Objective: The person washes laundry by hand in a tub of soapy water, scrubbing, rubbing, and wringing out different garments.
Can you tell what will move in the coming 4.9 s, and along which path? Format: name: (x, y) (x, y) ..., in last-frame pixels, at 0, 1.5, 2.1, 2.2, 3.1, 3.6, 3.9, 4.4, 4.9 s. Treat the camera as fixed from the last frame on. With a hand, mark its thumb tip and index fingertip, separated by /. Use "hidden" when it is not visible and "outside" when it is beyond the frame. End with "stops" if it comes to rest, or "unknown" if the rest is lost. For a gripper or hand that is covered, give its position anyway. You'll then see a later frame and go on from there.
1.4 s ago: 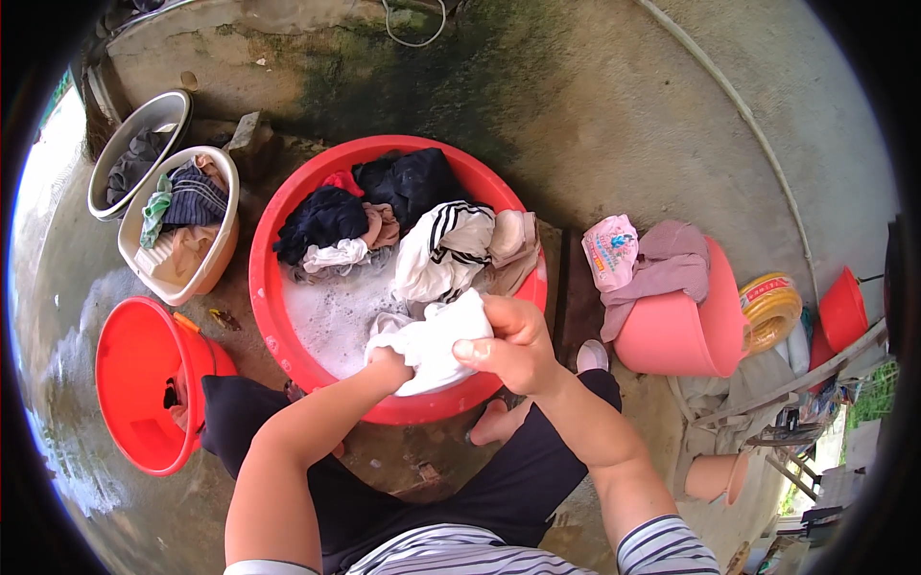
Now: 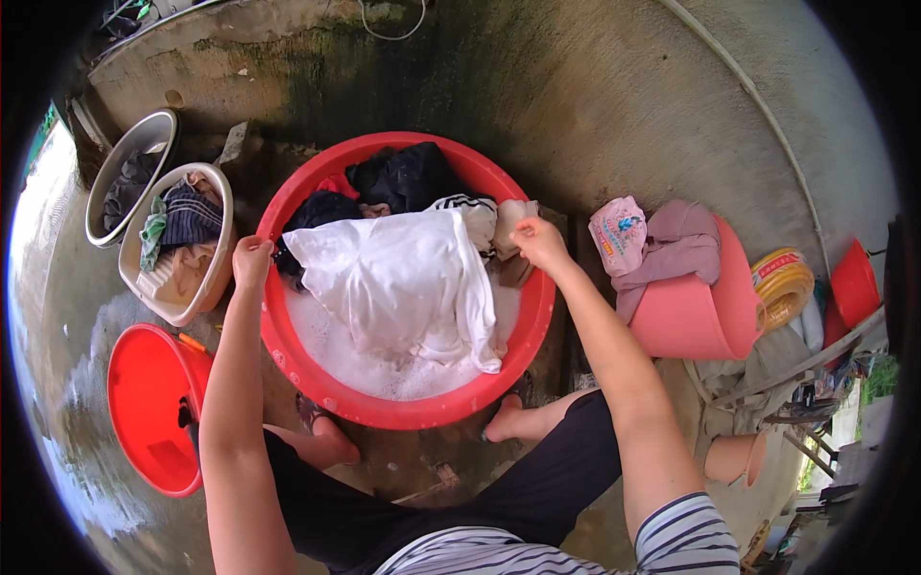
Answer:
white shirt: (396, 285) (437, 340) (424, 333) (423, 331) (404, 364) (399, 353) (424, 335) (428, 315) (422, 332)
left hand: (274, 243)/(268, 242) (395, 297)/(389, 286) (368, 290)/(365, 288) (371, 288)/(367, 286) (353, 362)/(353, 357) (343, 334)/(340, 337) (375, 317)/(377, 322) (431, 261)/(442, 268) (457, 272)/(470, 272)
right hand: (509, 239)/(516, 235) (585, 292)/(584, 286) (590, 363)/(591, 360) (599, 359)/(599, 357) (377, 337)/(362, 331) (452, 310)/(446, 307) (471, 280)/(459, 284) (405, 326)/(407, 319) (451, 252)/(461, 261)

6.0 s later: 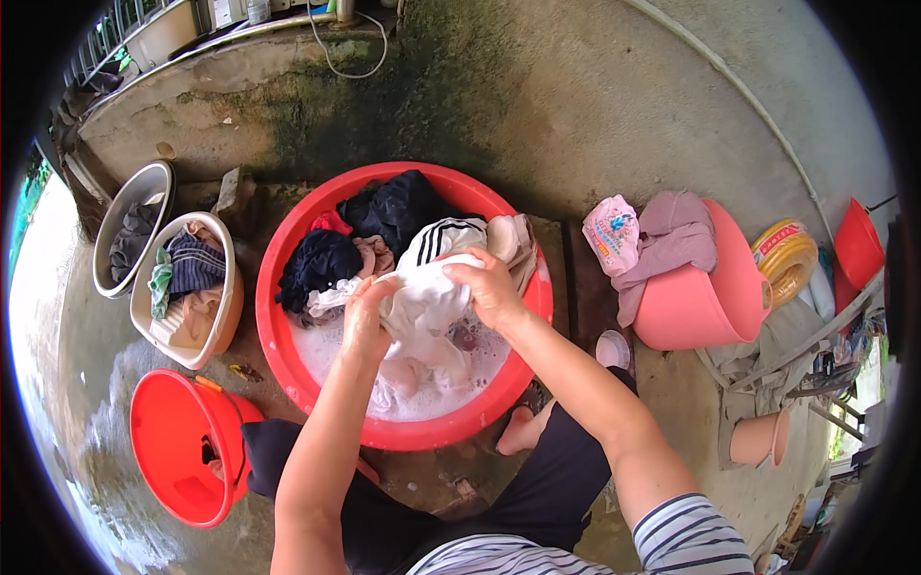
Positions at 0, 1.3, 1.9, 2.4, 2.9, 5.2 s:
white shirt: (424, 316) (421, 395) (435, 333) (448, 335) (426, 393) (404, 402)
left hand: (400, 285)/(403, 290) (418, 286)/(434, 290) (423, 295)/(416, 311) (399, 282)/(419, 300) (372, 291)/(389, 289) (391, 307)/(408, 306)
right hand: (445, 276)/(443, 269) (383, 337)/(398, 336) (453, 288)/(455, 290) (367, 351)/(379, 343) (352, 312)/(367, 317) (377, 331)/(397, 338)

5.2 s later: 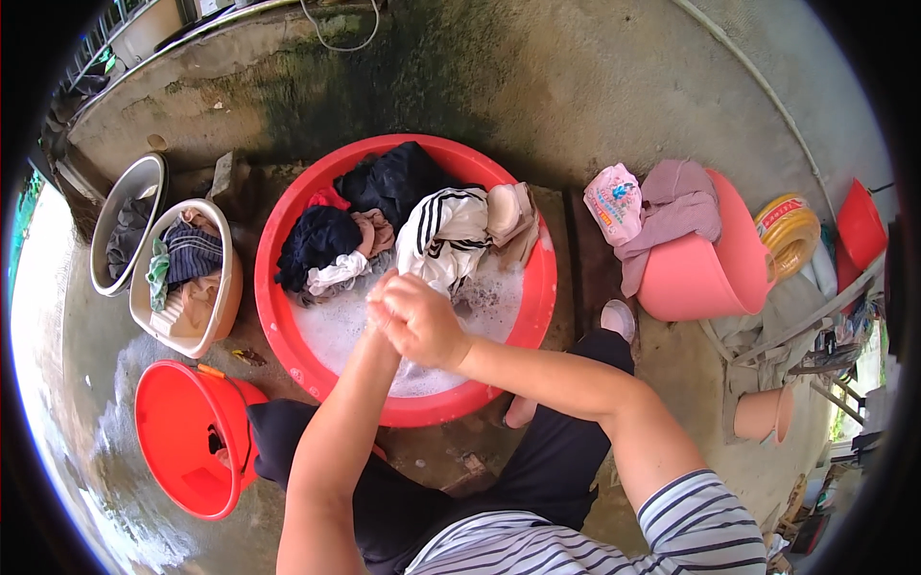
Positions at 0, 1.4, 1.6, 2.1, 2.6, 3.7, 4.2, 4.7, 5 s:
white shirt: (414, 374) (368, 339) (396, 352) (418, 321) (371, 331) (388, 337) (390, 331) (380, 334) (387, 328)
left hand: (398, 278)/(415, 276) (368, 302)/(393, 309) (374, 323)/(389, 331) (400, 326)/(397, 337) (389, 328)/(413, 342) (406, 324)/(425, 339) (412, 321)/(431, 321) (408, 330)/(428, 340) (419, 327)/(432, 326)
right hand: (385, 301)/(406, 308) (376, 335)/(379, 324) (404, 287)/(406, 287) (465, 316)/(483, 298) (397, 364)/(405, 344) (439, 340)/(446, 331) (418, 312)/(425, 311) (409, 361)/(414, 356) (399, 338)/(409, 333)

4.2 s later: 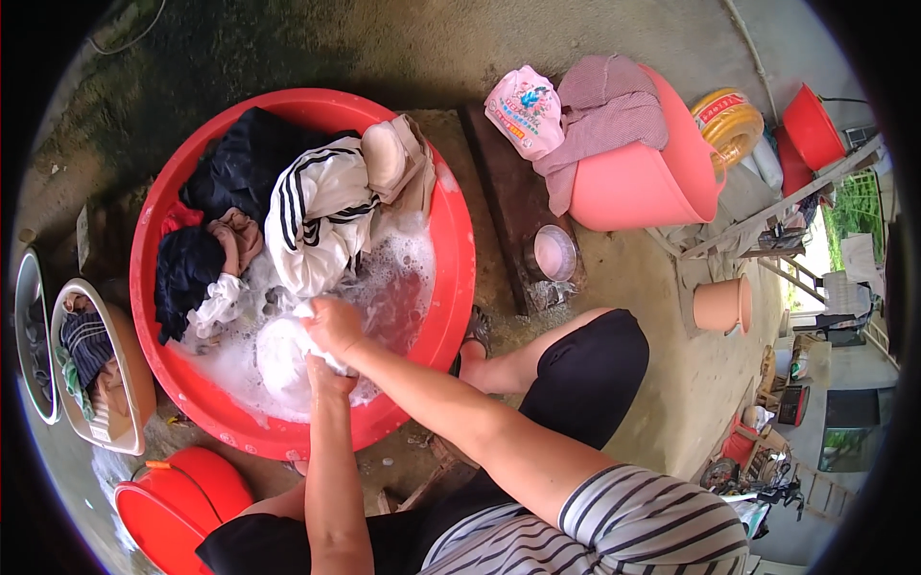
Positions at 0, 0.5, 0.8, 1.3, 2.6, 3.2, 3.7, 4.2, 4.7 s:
white shirt: (292, 352) (285, 357) (287, 351) (309, 336) (309, 367) (349, 317) (306, 346) (216, 362) (190, 440)
left hand: (311, 330)/(333, 320) (313, 337)/(339, 338) (321, 333)/(336, 325) (325, 336)/(351, 332) (309, 342)/(333, 329) (294, 356)/(288, 354) (283, 341)/(283, 331) unknown
right hand: (314, 318)/(321, 313) (326, 378)/(330, 368) (304, 359)/(312, 350) (357, 350)/(362, 333) (296, 351)/(300, 343) (382, 275)/(376, 262) (307, 320)/(282, 308) (360, 156)/(368, 138) (424, 115)/(462, 107)

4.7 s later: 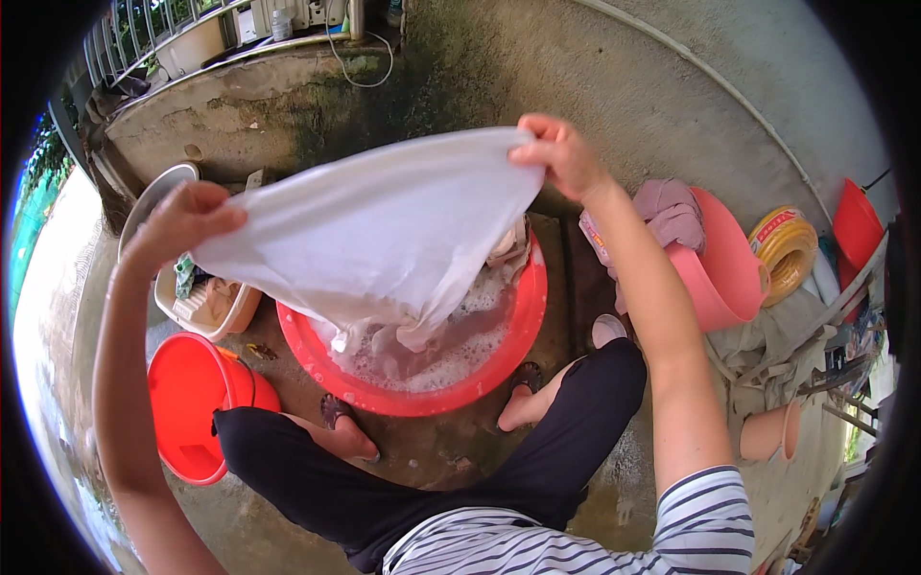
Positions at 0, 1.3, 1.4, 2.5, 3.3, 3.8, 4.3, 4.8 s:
white shirt: (381, 230) (393, 356) (390, 358) (401, 277) (414, 298) (426, 286) (412, 291) (392, 295)
left hand: (240, 228)/(229, 234) (372, 436)/(354, 436) (367, 434)/(351, 434) (260, 307)/(265, 288) (282, 306)/(287, 299) (314, 283)/(304, 288) (313, 280)/(325, 286) (292, 287)/(310, 290)
right hand: (506, 168)/(518, 168) (453, 313)/(452, 310) (455, 308)/(455, 306) (604, 171)/(598, 170) (600, 345)/(600, 345) (600, 354)/(600, 353) (472, 286)/(473, 287) (362, 307)/(361, 301)

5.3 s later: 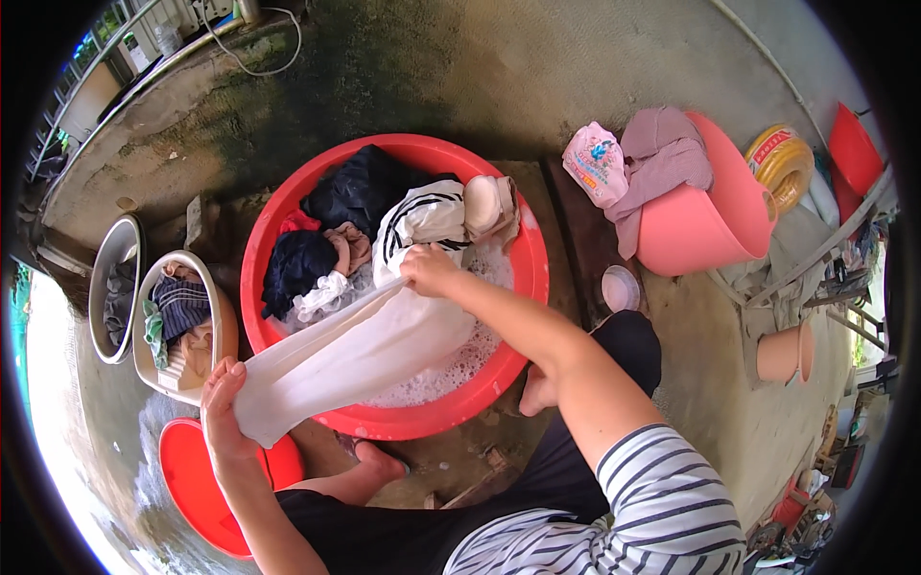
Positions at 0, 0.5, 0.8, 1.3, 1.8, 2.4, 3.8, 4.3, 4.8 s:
white shirt: (360, 345) (373, 305) (409, 318) (448, 286) (427, 320) (418, 324) (408, 335) (404, 346) (384, 323)
left hand: (238, 362)/(239, 381) (232, 307)/(268, 301) (358, 258)/(390, 259) (428, 283)/(423, 277) (369, 254)/(376, 246) (392, 263)/(399, 257) (351, 259)/(374, 255) (345, 263)/(369, 254) (299, 250)/(313, 257)
right hand: (410, 283)/(410, 276) (459, 214)/(442, 199) (356, 361)/(345, 337) (459, 173)/(465, 183) (379, 242)/(393, 238) (376, 235)/(399, 239) (334, 241)/(344, 235) (324, 269)/(344, 273) (365, 305)/(370, 283)

